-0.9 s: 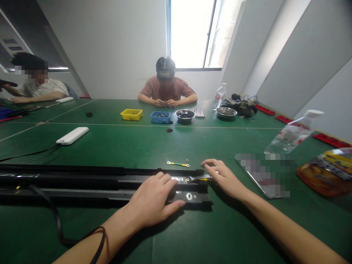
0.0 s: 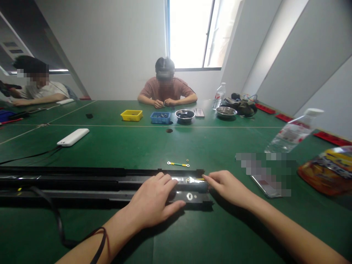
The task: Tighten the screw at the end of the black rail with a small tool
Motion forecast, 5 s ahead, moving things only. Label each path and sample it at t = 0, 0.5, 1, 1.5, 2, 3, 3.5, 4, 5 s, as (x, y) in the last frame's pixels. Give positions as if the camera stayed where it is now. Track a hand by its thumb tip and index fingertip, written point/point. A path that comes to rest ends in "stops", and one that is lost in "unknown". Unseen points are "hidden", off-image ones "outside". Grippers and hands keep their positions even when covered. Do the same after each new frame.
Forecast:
right hand: (202, 177)/(212, 192) (204, 179)/(211, 193) (206, 179)/(212, 190) (204, 172)/(210, 182) (204, 181)/(212, 191) (205, 170)/(212, 181) (204, 182)/(213, 194) (207, 181)/(215, 190) (204, 173)/(211, 184)

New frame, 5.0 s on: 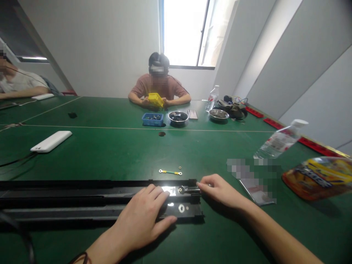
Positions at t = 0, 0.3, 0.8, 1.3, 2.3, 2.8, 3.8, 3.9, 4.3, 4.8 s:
right hand: (196, 184)/(203, 195) (196, 190)/(206, 203) (202, 182)/(207, 197) (198, 178)/(204, 193) (198, 179)/(204, 193) (198, 178)/(203, 193) (196, 187)/(206, 202) stops

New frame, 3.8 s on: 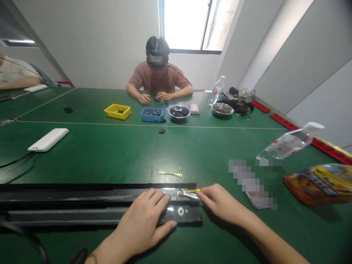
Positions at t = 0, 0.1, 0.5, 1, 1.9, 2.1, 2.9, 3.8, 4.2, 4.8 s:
small silver wrench: (192, 196) (192, 196) (194, 196) (194, 196) (195, 192) (195, 192) (192, 198) (196, 194) (197, 187) (197, 188)
right hand: (196, 192)/(206, 207) (197, 192)/(206, 207) (198, 193)/(206, 208) (198, 192)/(206, 208) (198, 189)/(203, 199) (197, 187)/(202, 198) (196, 200)/(207, 210) (199, 192)/(207, 205) (202, 180)/(207, 191) (202, 177)/(204, 189)

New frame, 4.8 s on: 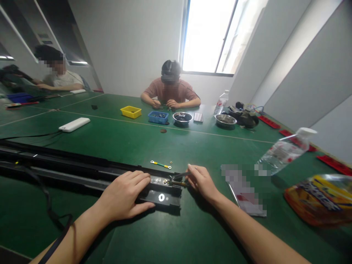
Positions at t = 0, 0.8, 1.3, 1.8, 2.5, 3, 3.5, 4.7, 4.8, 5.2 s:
small silver wrench: (180, 175) (179, 177) (177, 178) (176, 185) (178, 183) (178, 177) (177, 177) (177, 185) stops
right hand: (186, 164)/(188, 179) (183, 166)/(186, 181) (180, 171)/(185, 184) (177, 185)/(185, 200) (180, 178)/(188, 191) (182, 170)/(190, 182) (181, 170)/(188, 182) (177, 185)/(187, 199) (178, 185)/(188, 199) (180, 180)/(190, 193)

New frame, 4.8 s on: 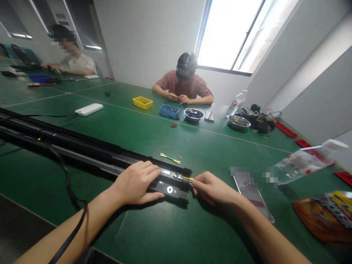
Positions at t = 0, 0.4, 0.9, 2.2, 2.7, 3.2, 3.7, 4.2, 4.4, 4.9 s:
small silver wrench: (187, 180) (189, 180) (188, 174) (187, 181) (188, 173) (188, 174) (186, 179) (187, 180) (187, 180) (189, 172)
right hand: (189, 180)/(196, 196) (191, 176)/(199, 190) (193, 170)/(197, 181) (190, 182)/(200, 198) (194, 169)/(199, 182) (193, 170)/(197, 182) (189, 178)/(197, 193) (189, 181)/(200, 197) (190, 181)/(203, 194) (195, 167)/(200, 181)

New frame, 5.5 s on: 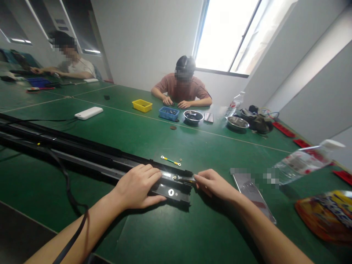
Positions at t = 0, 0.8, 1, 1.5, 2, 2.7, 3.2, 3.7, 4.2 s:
right hand: (192, 176)/(198, 191) (192, 185)/(203, 200) (193, 180)/(204, 195) (197, 169)/(201, 183) (192, 179)/(198, 193) (191, 183)/(203, 198) (197, 172)/(203, 184) (196, 171)/(199, 184) (190, 184)/(198, 198)

